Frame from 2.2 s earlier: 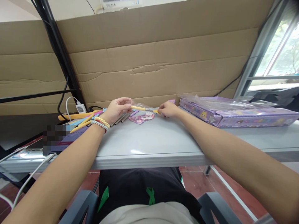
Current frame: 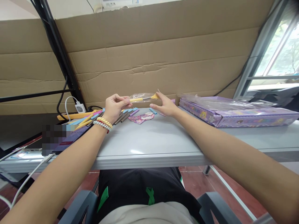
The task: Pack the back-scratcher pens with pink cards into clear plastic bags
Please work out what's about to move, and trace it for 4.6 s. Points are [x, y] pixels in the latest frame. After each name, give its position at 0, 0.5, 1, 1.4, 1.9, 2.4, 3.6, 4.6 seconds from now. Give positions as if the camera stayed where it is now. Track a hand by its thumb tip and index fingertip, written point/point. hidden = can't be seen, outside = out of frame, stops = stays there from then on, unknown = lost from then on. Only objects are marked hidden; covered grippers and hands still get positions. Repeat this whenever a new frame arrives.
yellow back-scratcher pen in clear bag: [142, 99] [144, 106] [140, 105] [139, 101] [155, 102] [162, 110] stops
left hand: [132, 101]/[123, 103] [132, 102]/[124, 102] [123, 98]/[121, 98] [127, 98]/[124, 95] [132, 104]/[130, 104] [134, 108]/[132, 107] [134, 114]/[132, 112] [134, 117]/[132, 117]
right hand: [150, 107]/[155, 93] [153, 110]/[152, 106] [151, 116]/[147, 111] [150, 109]/[154, 110] [164, 108]/[165, 109] [165, 113]/[169, 112] [169, 105]/[172, 105] [173, 109]/[178, 107]

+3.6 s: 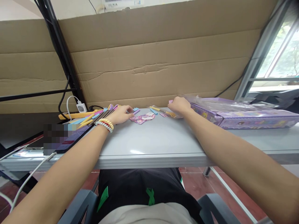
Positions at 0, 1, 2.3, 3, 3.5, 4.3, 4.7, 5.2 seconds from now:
pink back-scratcher pen in clear bag: hidden [175, 104] [172, 105] [164, 92] [168, 88] [167, 89] [158, 100] [159, 106]
left hand: [135, 114]/[133, 112] [134, 117]/[133, 117] [138, 119]/[133, 119] [136, 120]/[134, 119] stops
right hand: [170, 106]/[173, 105] [174, 110]/[179, 108] [175, 110]/[178, 107] [171, 100]/[171, 100] [174, 97]/[172, 99] [170, 100]/[171, 98] [165, 106]/[165, 105] [164, 110]/[163, 109]

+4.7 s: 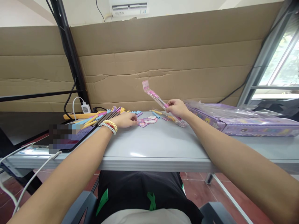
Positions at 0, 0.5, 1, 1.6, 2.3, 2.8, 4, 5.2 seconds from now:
pink back-scratcher pen in clear bag: [162, 104] [163, 110] [163, 113] [163, 118] [154, 114] stops
left hand: [140, 123]/[137, 123] [139, 124]/[137, 124] [139, 125]/[138, 123] [139, 123]/[136, 123] [139, 123]/[136, 123] [135, 118]/[135, 119] [123, 117]/[119, 120] [131, 110]/[130, 111]
right hand: [168, 110]/[168, 109] [167, 114]/[166, 113] [167, 117]/[164, 115] [162, 119]/[162, 115] [162, 145]/[158, 135] [157, 123]/[160, 122] [158, 123]/[161, 121] [155, 115]/[156, 107]

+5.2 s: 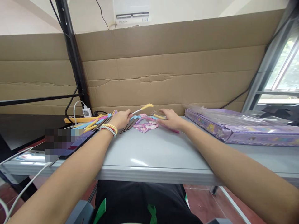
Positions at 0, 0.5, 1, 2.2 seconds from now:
yellow telescopic back-scratcher pen: [129, 114] [135, 122] [142, 105] [136, 119]
left hand: [132, 115]/[130, 116] [150, 122]/[148, 121] [112, 100]/[110, 109] [144, 115]/[140, 120]
right hand: [156, 120]/[158, 112] [152, 122]/[155, 125] [172, 108]/[185, 110] [146, 124]/[146, 127]

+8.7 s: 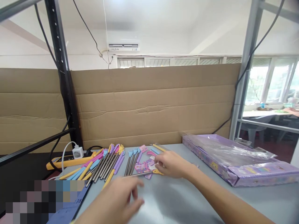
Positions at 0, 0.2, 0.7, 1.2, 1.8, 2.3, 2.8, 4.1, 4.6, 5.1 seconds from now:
yellow telescopic back-scratcher pen: [138, 175] [139, 175] [139, 174] [141, 164] [145, 149] [148, 139] [146, 145] [142, 159] [138, 157] [140, 159]
left hand: [136, 202]/[141, 191] [141, 161]/[141, 162] [144, 174]/[143, 174] [144, 164]/[145, 163] [131, 153]/[131, 155] [115, 143]/[112, 145] [118, 147]/[107, 154] [142, 160]/[140, 166] [140, 157]/[137, 164] [141, 159]/[139, 164]
right hand: [160, 165]/[161, 171] [158, 161]/[158, 164] [156, 173]/[154, 174] [154, 164]/[157, 167] [170, 142]/[172, 143] [203, 128]/[202, 131] [201, 134]/[197, 135] [159, 155]/[159, 155] unknown

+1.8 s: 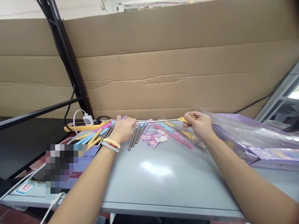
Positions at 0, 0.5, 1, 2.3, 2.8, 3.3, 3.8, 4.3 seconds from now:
yellow telescopic back-scratcher pen: [152, 121] [156, 112] [153, 118] [148, 131] [144, 128] [146, 130] stops
left hand: [137, 124]/[136, 126] [120, 114]/[118, 115] [124, 117]/[113, 123] [148, 131]/[146, 136] [146, 129]/[143, 135] [147, 130]/[144, 135] stops
right hand: [182, 116]/[183, 118] [228, 103]/[225, 107] [220, 111]/[215, 112] [166, 128]/[166, 128] unknown

